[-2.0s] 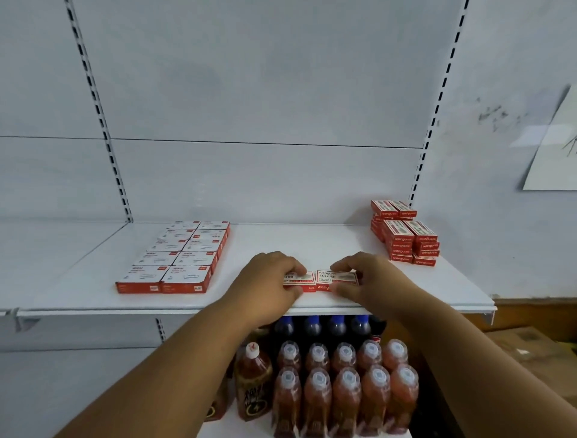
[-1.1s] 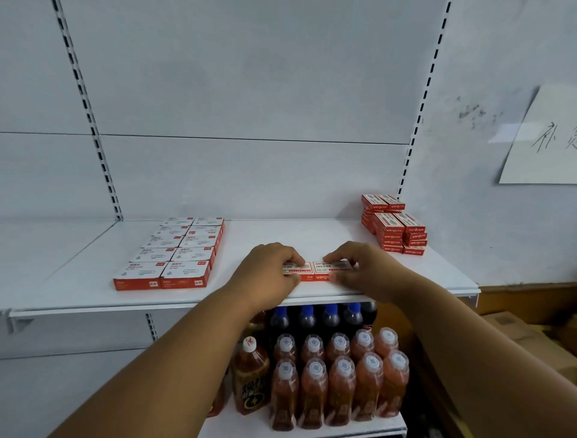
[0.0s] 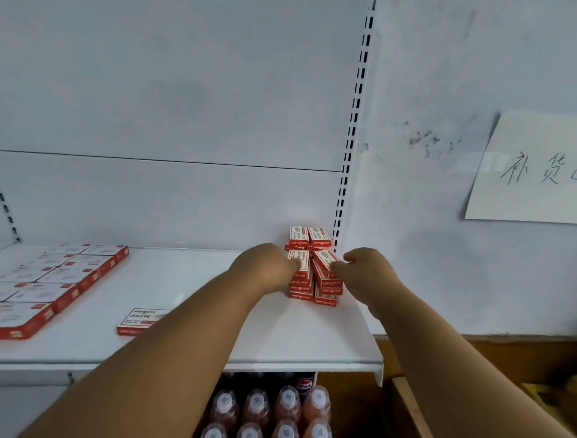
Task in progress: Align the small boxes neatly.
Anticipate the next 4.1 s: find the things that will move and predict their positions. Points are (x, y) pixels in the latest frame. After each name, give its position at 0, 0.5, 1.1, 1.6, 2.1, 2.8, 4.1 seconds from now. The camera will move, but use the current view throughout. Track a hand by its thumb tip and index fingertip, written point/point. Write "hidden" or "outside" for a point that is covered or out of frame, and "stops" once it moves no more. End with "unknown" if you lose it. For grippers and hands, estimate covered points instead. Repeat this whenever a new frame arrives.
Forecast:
small red and white staple box: (298, 263) (256, 232) (161, 266) (154, 258) (177, 296) (180, 301) hidden
small red and white staple box: (327, 263) (311, 227) (219, 266) (210, 269) (212, 298) (206, 302) (211, 299)
left hand: (298, 261)/(283, 280) (244, 235)/(242, 220) (147, 259)/(151, 240) (151, 250)/(161, 236) (173, 286)/(183, 286) (175, 300)/(188, 283) (199, 319)/(208, 275)
right hand: (334, 260)/(342, 259) (319, 234)/(317, 222) (214, 258)/(220, 247) (217, 272)/(212, 257) (221, 288)/(215, 286) (212, 295)/(203, 296) (214, 292)/(217, 280)

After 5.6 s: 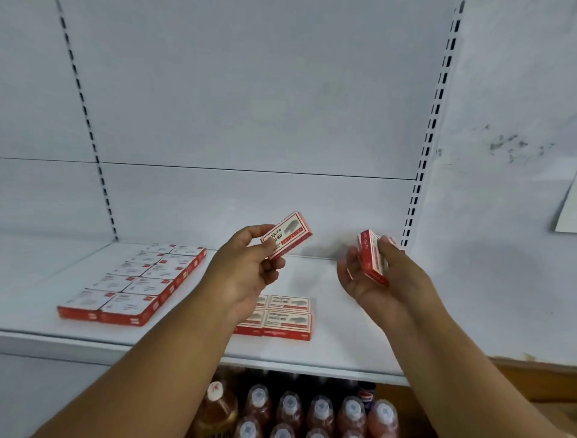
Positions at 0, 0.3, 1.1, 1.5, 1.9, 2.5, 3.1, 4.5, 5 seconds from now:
small red and white staple box: (287, 235) (253, 264) (257, 286) stops
small red and white staple box: (373, 256) (305, 268) (287, 288) stops
small red and white staple box: hidden hidden (369, 285) (369, 285) (369, 285) (373, 284) (362, 241) (260, 268) (261, 274)
small red and white staple box: hidden (404, 290) (404, 290) (404, 290) (404, 290) (399, 286) (406, 256) (296, 270) (289, 276)
left hand: (273, 244)/(278, 228) (237, 259)/(248, 248) (238, 278)/(249, 271) (248, 279)/(249, 277) (253, 277)/(254, 274) (369, 285)/(362, 283) (352, 244)/(352, 242) (247, 260)/(256, 256) (248, 269)/(255, 273)
right hand: (369, 240)/(367, 238) (309, 272)/(303, 253) (296, 279)/(293, 280) (292, 288)/(300, 284) (297, 281)/(302, 280) (391, 282)/(398, 275) (403, 259)/(400, 249) (306, 262)/(296, 258) (301, 273)/(295, 274)

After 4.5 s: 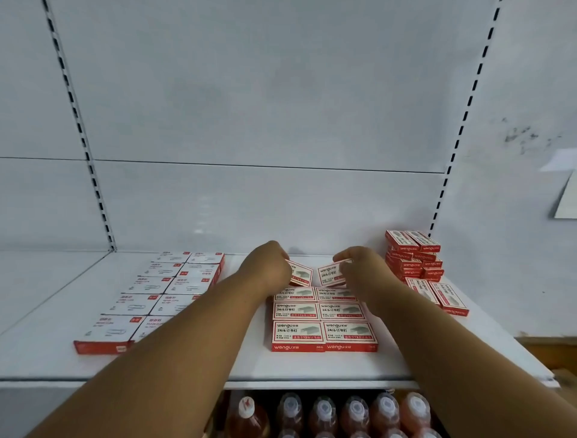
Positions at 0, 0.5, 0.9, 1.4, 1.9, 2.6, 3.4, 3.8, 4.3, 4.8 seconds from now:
small red and white staple box: (335, 273) (326, 279) (331, 280) stops
small red and white staple box: (421, 291) (421, 291) (421, 291) (425, 290) (429, 290) (403, 271) (310, 233) (283, 241) (272, 237) (299, 267)
small red and white staple box: (449, 297) (449, 297) (449, 297) (451, 297) (452, 296) (433, 288) (368, 248) (349, 241) (338, 250) (327, 269)
left hand: (282, 266)/(288, 260) (281, 274)/(286, 278) (287, 277)/(289, 272) (359, 267)/(363, 257) (444, 302)/(425, 294) (393, 273)/(396, 261) (302, 239)/(300, 231) (265, 233)/(262, 222) (285, 237)/(265, 222) (291, 257)/(304, 258)
right hand: (346, 264)/(333, 260) (340, 276)/(331, 277) (342, 276)/(328, 275) (403, 268)/(389, 266) (447, 292)/(444, 289) (427, 306)/(421, 277) (364, 254)/(362, 234) (346, 248)/(348, 225) (341, 248)/(341, 242) (341, 263)/(336, 271)

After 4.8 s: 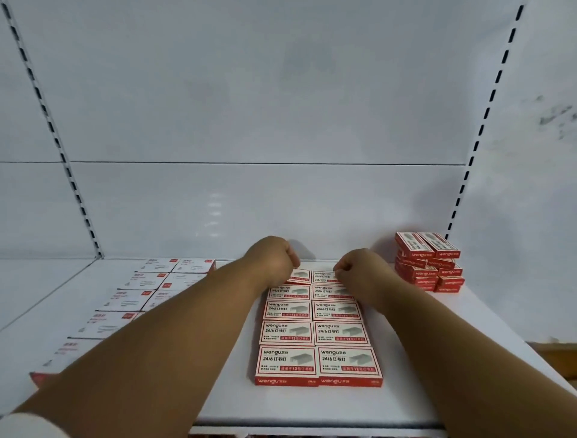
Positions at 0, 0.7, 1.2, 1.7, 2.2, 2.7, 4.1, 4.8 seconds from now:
small red and white staple box: (414, 244) (417, 244) (418, 243) (408, 219) (370, 257) (285, 351) (288, 354) hidden
small red and white staple box: (440, 245) (439, 244) (438, 243) (444, 231) (419, 261) (368, 319) (350, 342) (350, 347)
left hand: (287, 265)/(301, 266) (334, 252)/(352, 246) (417, 230)/(397, 245) (399, 227)/(394, 221) (363, 264)/(346, 239) (256, 318)/(278, 320) (286, 366)/(291, 334) (343, 357)/(323, 308)
right hand: (343, 271)/(338, 280) (383, 241)/(381, 238) (440, 242)/(449, 238) (466, 239)/(457, 243) (432, 266)/(441, 259) (362, 331)/(384, 307) (341, 373)/(349, 340) (360, 344)/(363, 312)

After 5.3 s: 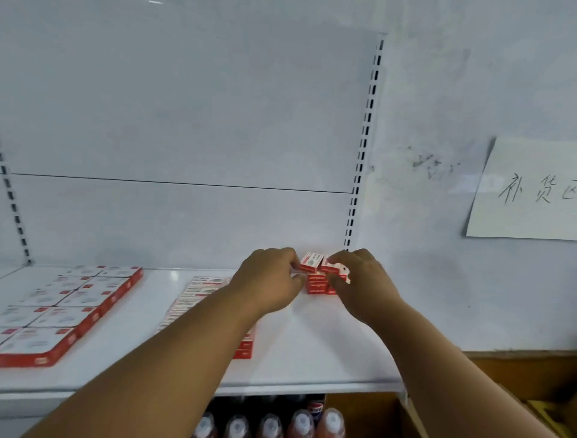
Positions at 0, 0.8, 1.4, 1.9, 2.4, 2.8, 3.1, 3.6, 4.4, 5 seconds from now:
small red and white staple box: (310, 262) (287, 236) (208, 251) (187, 281) (205, 312) (199, 312) (205, 312) (187, 312) stops
small red and white staple box: (334, 266) (326, 244) (255, 260) (239, 283) (239, 311) (237, 311) (237, 311) (235, 311) stops
small red and white staple box: hidden (314, 268) (314, 268) (314, 268) (314, 268) (314, 268) (314, 268) (314, 268) (318, 265) (247, 223)
small red and white staple box: hidden (335, 270) (335, 270) (335, 270) (335, 270) (335, 270) (335, 270) (336, 268) (339, 266) (300, 234)
left hand: (306, 273)/(300, 266) (297, 247)/(295, 241) (203, 245)/(188, 235) (180, 271)/(176, 267) (199, 298)/(199, 298) (206, 311)/(209, 305) (210, 307)/(212, 302) (295, 290)/(297, 280) (313, 275)/(311, 279) (233, 225)/(230, 216)
right hand: (331, 276)/(328, 260) (338, 254)/(334, 242) (260, 264)/(253, 256) (239, 285)/(237, 277) (231, 304)/(230, 300) (217, 320)/(226, 305) (220, 319)/(224, 306) (316, 279)/(310, 278) (341, 275)/(345, 266) (300, 236)/(301, 231)

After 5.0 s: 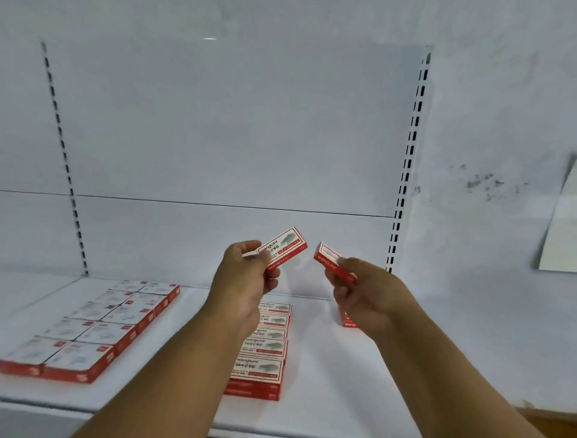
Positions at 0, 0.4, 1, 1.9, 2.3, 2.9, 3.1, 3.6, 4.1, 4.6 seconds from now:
small red and white staple box: (278, 249) (234, 277) (220, 317) (225, 322) stops
small red and white staple box: (334, 263) (298, 295) (267, 322) (266, 327) stops
small red and white staple box: hidden hidden (334, 307) (334, 307) (343, 307) (355, 307) (354, 306) (345, 280) (270, 246) (221, 281)
small red and white staple box: hidden hidden (353, 311) (353, 311) (363, 310) (376, 309) (384, 304) (378, 285) (310, 263) (252, 285)
left hand: (263, 251)/(261, 242) (213, 270)/(220, 262) (209, 301)/(216, 298) (221, 308)/(225, 305) (286, 304)/(290, 293) (358, 300)/(339, 319) (349, 309)/(335, 313) (334, 294)/(341, 291) (272, 252)/(263, 233) (219, 283)/(221, 265)
right hand: (334, 266)/(335, 260) (289, 292)/(293, 279) (271, 313)/(269, 310) (269, 314)/(281, 314) (319, 302)/(324, 305) (373, 314)/(377, 311) (379, 315)/(383, 299) (383, 301)/(374, 289) (325, 274)/(325, 261) (273, 288)/(277, 283)

